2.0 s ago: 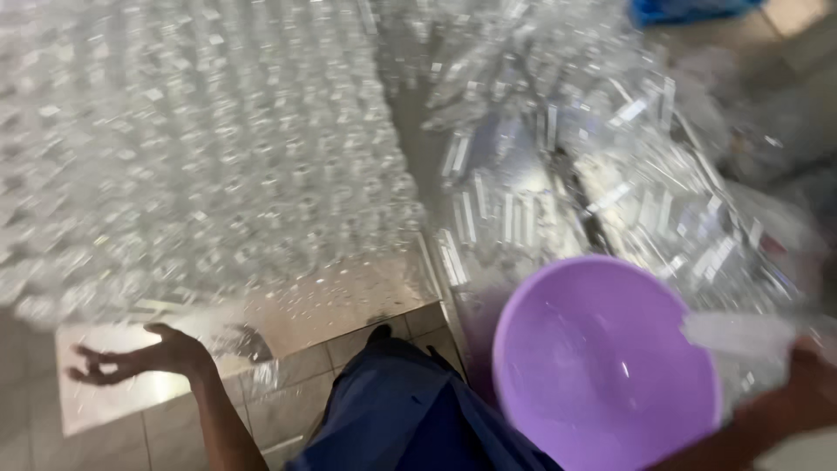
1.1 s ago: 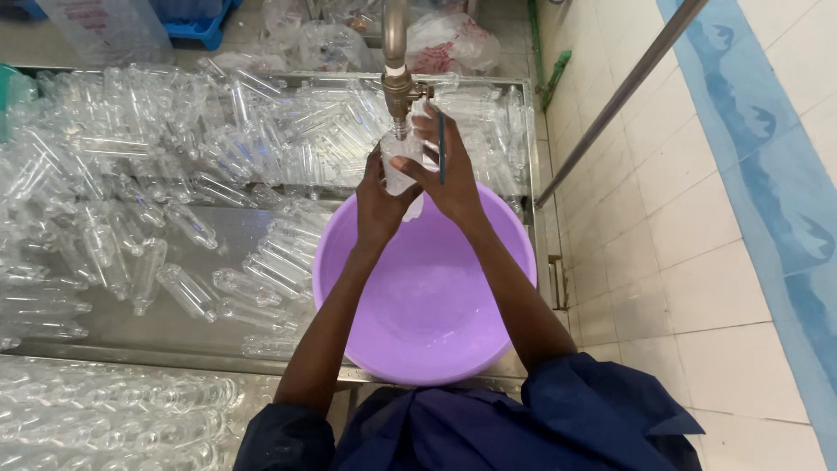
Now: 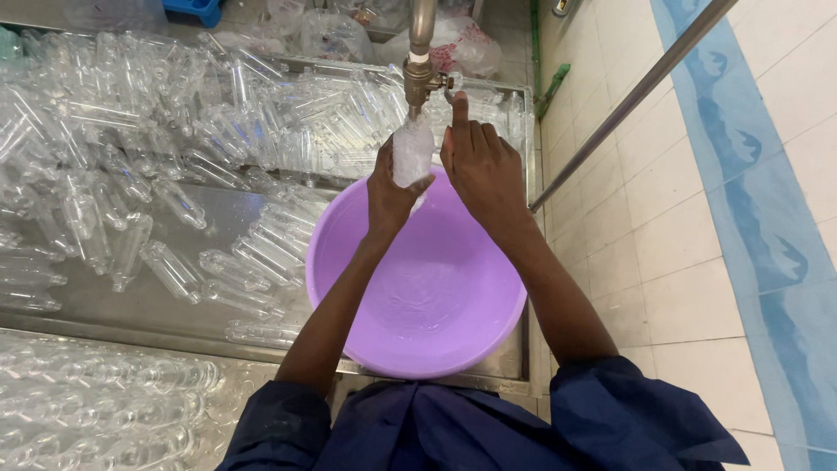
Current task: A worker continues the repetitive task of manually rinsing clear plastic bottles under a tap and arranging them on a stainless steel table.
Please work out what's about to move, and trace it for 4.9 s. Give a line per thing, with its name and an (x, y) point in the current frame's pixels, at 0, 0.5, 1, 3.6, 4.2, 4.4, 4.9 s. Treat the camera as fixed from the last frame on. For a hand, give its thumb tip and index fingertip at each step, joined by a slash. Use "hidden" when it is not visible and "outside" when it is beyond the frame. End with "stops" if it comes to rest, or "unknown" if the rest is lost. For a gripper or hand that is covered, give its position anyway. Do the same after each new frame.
purple plastic basin: (417, 272) (417, 272) (417, 272) (299, 278) (448, 272) (485, 266) (513, 245)
blue tap lever: (452, 102) (455, 101) (458, 102) (454, 128) stops
left hand: (436, 183)/(395, 137) (435, 188)/(398, 147) (438, 192)/(397, 150) outside (337, 279)/(323, 269) (374, 295)/(365, 290) (427, 285)/(427, 293)
right hand: (454, 137)/(460, 104) (453, 136)/(463, 104) (455, 137)/(466, 106) (382, 289)/(414, 255) (533, 313)/(541, 293) (564, 287)/(576, 262) (563, 251)/(581, 214)

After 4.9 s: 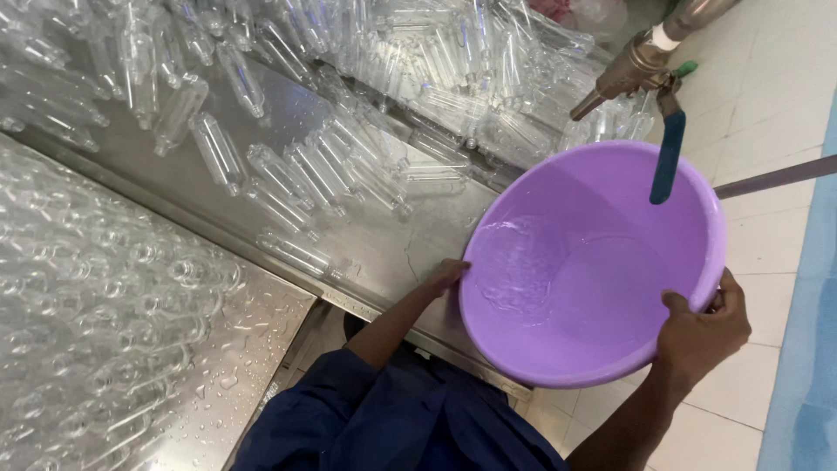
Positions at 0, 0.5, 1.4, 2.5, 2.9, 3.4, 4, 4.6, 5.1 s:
purple plastic basin: (592, 264) (600, 221) (585, 251) (512, 254) stops
bunch of clear plastic bottles: (318, 173) (318, 173) (318, 173) (318, 173) (318, 173) (308, 166) (288, 130) (439, 187) (500, 283)
left hand: (480, 264)/(477, 272) (482, 240)/(481, 247) (463, 274)/(457, 268) (253, 159)/(224, 191) (285, 158)/(229, 187) (286, 151)/(250, 167) (299, 175)/(204, 124) (436, 232)/(363, 159) (480, 275)/(450, 240)
right hand: (663, 305)/(704, 276) (668, 264)/(715, 218) (655, 297)/(721, 275) (407, 211)/(413, 193) (313, 156)/(347, 141) (283, 120)/(317, 123) (303, 129)/(312, 48) (480, 191)/(481, 116) (510, 265)/(523, 239)

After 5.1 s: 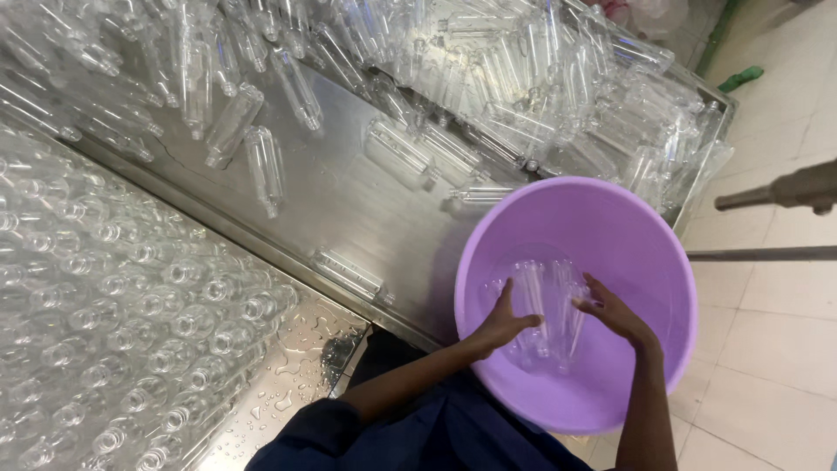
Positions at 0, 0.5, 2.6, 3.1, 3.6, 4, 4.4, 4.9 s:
bunch of clear plastic bottles: (547, 311) (527, 315) (527, 315) hidden hidden hidden hidden hidden
handful of clear plastic bottles: (425, 153) (410, 143) (564, 301) hidden hidden hidden hidden hidden
bunch of clear plastic bottles: hidden hidden hidden hidden hidden (445, 89) (444, 80) (451, 67)
left hand: (546, 324)/(510, 277) (373, 266)/(320, 267) (549, 308)/(557, 240) unknown
right hand: (573, 309)/(584, 278) (425, 153)/(433, 130) (573, 305)/(591, 272) (544, 363)/(557, 333) (527, 291)/(537, 274) (515, 159)/(513, 105) (482, 144)/(496, 110) (464, 135)/(488, 112)

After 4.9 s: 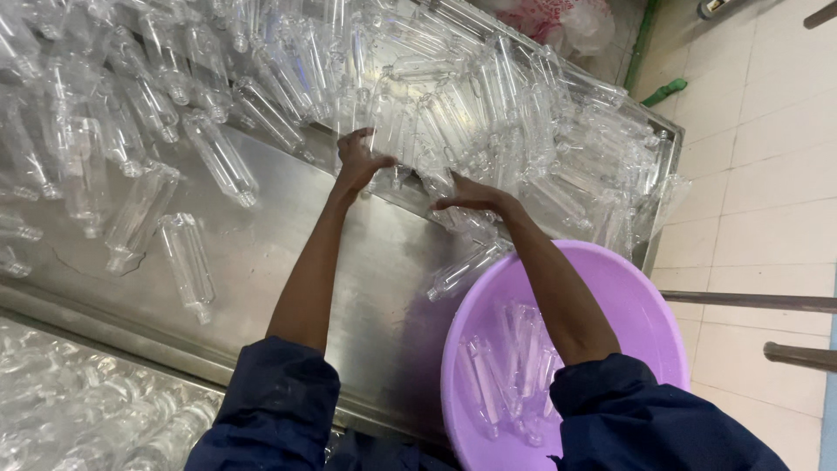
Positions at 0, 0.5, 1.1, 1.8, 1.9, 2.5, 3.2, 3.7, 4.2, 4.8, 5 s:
purple plastic basin: (565, 366) (565, 366) (565, 366) (565, 366) (565, 366) (565, 366) (549, 382) (487, 355) (489, 360) (503, 378) (492, 379)
bunch of clear plastic bottles: (403, 144) (400, 142) (385, 177) (582, 392) (585, 409) (577, 401) hidden hidden hidden hidden hidden
handful of clear plastic bottles: hidden hidden hidden hidden hidden hidden hidden hidden hidden (662, 242) (626, 227)
left hand: (408, 163)/(378, 130) (405, 137)/(379, 124) (388, 232)/(353, 177) outside/(560, 396) outside/(565, 402) (306, 285)/(272, 268) (436, 399)/(417, 360) outside outside outside outside
right hand: (425, 216)/(446, 177) (423, 114)/(429, 121) (392, 215)/(416, 143) (587, 440)/(558, 380) (607, 446)/(571, 390) (586, 338)/(609, 293) (654, 439)/(672, 429) outside outside/(661, 461) (640, 253)/(663, 228) (604, 234)/(652, 213)

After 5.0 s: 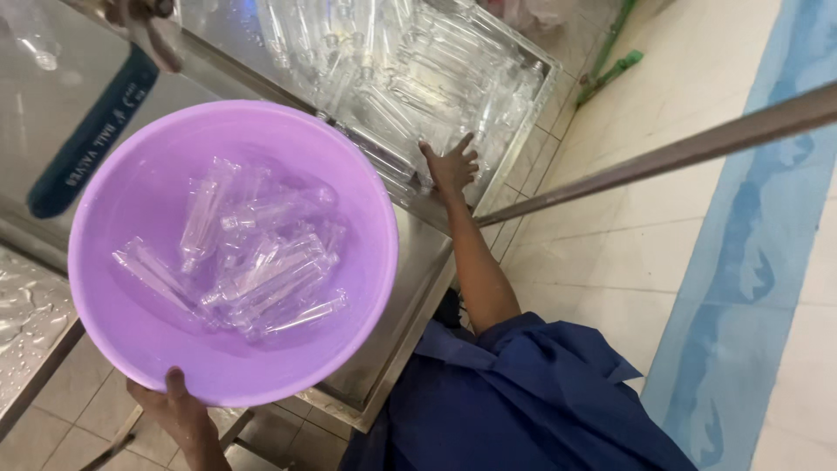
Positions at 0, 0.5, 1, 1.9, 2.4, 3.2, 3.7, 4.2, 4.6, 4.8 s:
handful of clear plastic bottles: (451, 141) (405, 133) (261, 266) hidden hidden hidden hidden hidden hidden hidden
handful of clear plastic bottles: hidden hidden hidden (405, 181) (388, 199) (386, 189) (415, 174) (287, 192) (278, 237) hidden
clear plastic bottle: hidden hidden hidden hidden hidden hidden hidden hidden (329, 181) (304, 172)
left hand: (178, 371)/(136, 366) (189, 363)/(160, 366) (173, 381)/(143, 378) (172, 382)/(143, 381) (174, 385)/(149, 380) stops
right hand: (415, 140)/(480, 129) (377, 137)/(421, 71) (384, 147)/(385, 105) (397, 205)/(409, 172) (385, 228)/(392, 171) (370, 223)/(384, 198) (427, 197)/(415, 154) (332, 261)/(315, 209) (346, 229)/(317, 197) (351, 176)/(339, 168)

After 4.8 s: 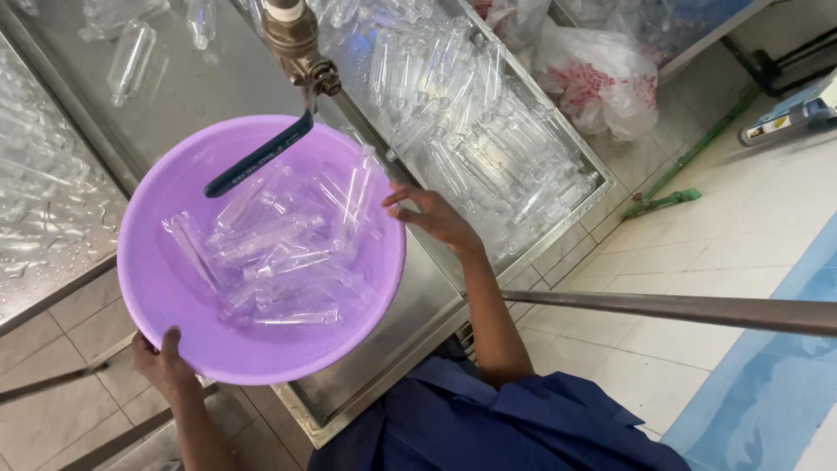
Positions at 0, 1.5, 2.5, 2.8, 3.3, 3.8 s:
clear plastic bottle: (357, 199) (326, 191) stops
handful of clear plastic bottles: hidden (410, 177) (357, 250) stops
clear plastic bottle: hidden hidden hidden (404, 192) (452, 181) (450, 186)
right hand: (394, 217)/(387, 206) (401, 215)/(436, 149) (376, 165)/(378, 156) (404, 207)/(405, 208) (463, 202)/(448, 173) (462, 192)/(438, 187)

